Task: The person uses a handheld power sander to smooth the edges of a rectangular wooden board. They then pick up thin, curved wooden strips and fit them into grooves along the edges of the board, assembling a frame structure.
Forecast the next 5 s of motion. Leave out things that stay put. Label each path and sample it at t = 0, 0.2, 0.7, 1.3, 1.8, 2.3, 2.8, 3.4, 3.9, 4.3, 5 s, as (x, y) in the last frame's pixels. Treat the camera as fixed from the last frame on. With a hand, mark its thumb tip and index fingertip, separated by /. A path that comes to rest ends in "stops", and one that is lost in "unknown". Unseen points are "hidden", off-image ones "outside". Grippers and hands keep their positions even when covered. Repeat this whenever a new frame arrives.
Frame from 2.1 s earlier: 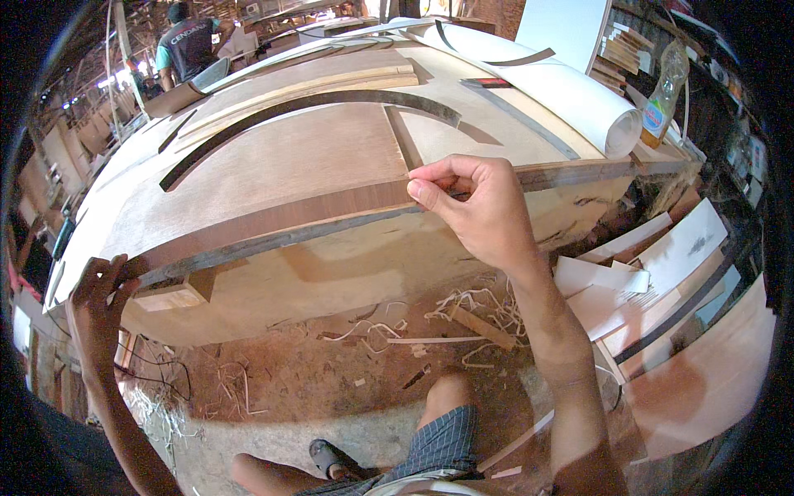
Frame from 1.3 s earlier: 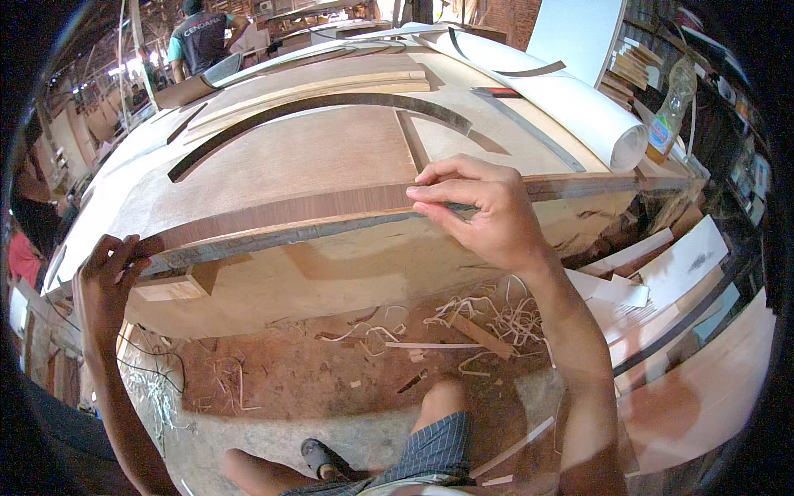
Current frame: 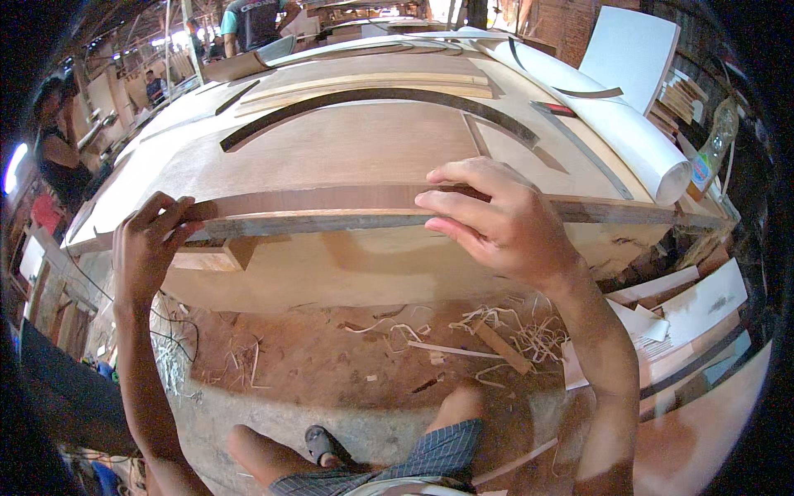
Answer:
brown wood-grain edge banding strip: (283, 201) (283, 201) (282, 202) (269, 202) (260, 204) (259, 202) (250, 203) (248, 204) (234, 205) (235, 204) (217, 209)
left hand: (190, 223)/(185, 203) (190, 227)/(188, 203) (204, 224)/(200, 206) (220, 222)/(215, 203) (213, 226)/(207, 203) (212, 220)/(203, 206) (213, 219)/(206, 205) (213, 222)/(209, 207) (224, 224)/(219, 207) (221, 224)/(215, 195) (157, 227)/(153, 213)
right hand: (441, 223)/(436, 201) (432, 214)/(426, 198) (436, 212)/(426, 197) (389, 207)/(384, 192) (388, 211)/(380, 197) (346, 226)/(344, 197) (299, 211)/(299, 201) (308, 211)/(302, 199) (258, 216)/(250, 199) stops

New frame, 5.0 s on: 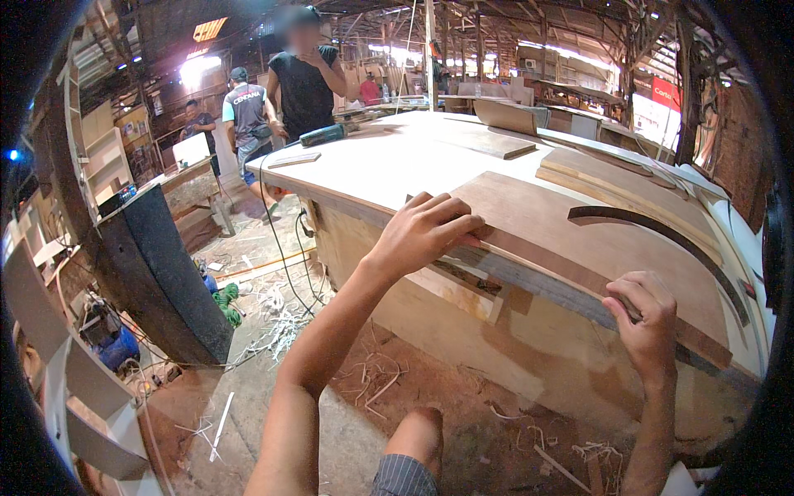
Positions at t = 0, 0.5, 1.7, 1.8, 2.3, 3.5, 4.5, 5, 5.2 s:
brown wood-grain edge banding strip: (577, 275) (585, 281) (536, 256) (538, 257) (576, 275) (511, 255) (519, 252) (522, 254) (533, 260)
left hand: (476, 242)/(478, 224) (468, 242)/(472, 224) (438, 231)/(457, 210) (437, 228)/(455, 209) (442, 231)/(459, 211) (422, 244)/(437, 208) (422, 233)/(436, 210) stops
right hand: (610, 302)/(618, 289) (607, 309)/(618, 277) (548, 274)/(550, 256) (549, 275)/(551, 255) (490, 254)/(492, 231) (476, 248)/(474, 230) (455, 245)/(444, 229) (452, 249)/(448, 230) (438, 241)/(437, 226)

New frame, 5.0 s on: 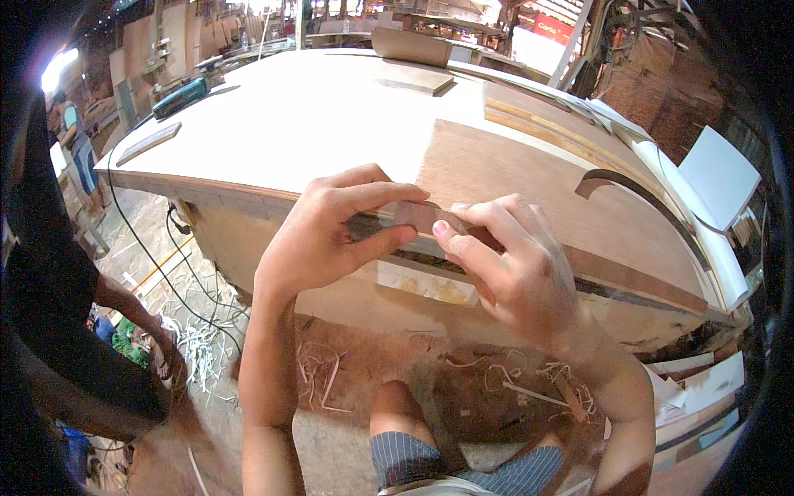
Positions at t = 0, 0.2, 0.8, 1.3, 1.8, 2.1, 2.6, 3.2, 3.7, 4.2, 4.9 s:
brown wood-grain edge banding strip: (576, 262) (584, 264) (594, 268) (629, 280) (639, 293) (639, 293) hidden hidden hidden hidden hidden
dark curved edge banding strip: (651, 198) (651, 198) (651, 198) (651, 198) (651, 198) (651, 198) (651, 198) (610, 140) (582, 151) (585, 152) (628, 126)
left hand: (410, 240)/(420, 194) (408, 238)/(415, 198) (381, 231)/(388, 192) (529, 279)/(574, 240) (612, 316)/(646, 282) (630, 326)/(645, 297) (614, 255)/(609, 224) (480, 98)/(481, 100) (456, 123)/(451, 123) (460, 125)/(456, 127) (516, 86)/(492, 84)
right hand: (462, 260)/(451, 230) (454, 259)/(454, 235) (530, 328)/(565, 260) (660, 305)/(665, 298) (667, 312)/(674, 300) (676, 327)/(684, 304) (693, 283)/(697, 272) (649, 181)/(644, 186) (636, 198)/(639, 210) (641, 198)/(641, 211) (688, 251)/(689, 248)

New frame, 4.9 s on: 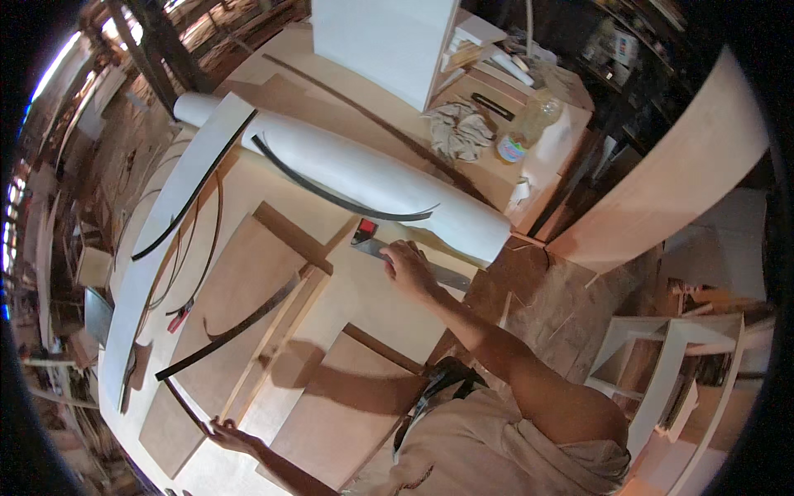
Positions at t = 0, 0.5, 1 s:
left hand: (212, 419)/(204, 417) (411, 407)/(409, 389) (409, 404)/(412, 384)
right hand: (388, 262)/(386, 254) (433, 304)/(430, 296) (463, 299)/(459, 295)

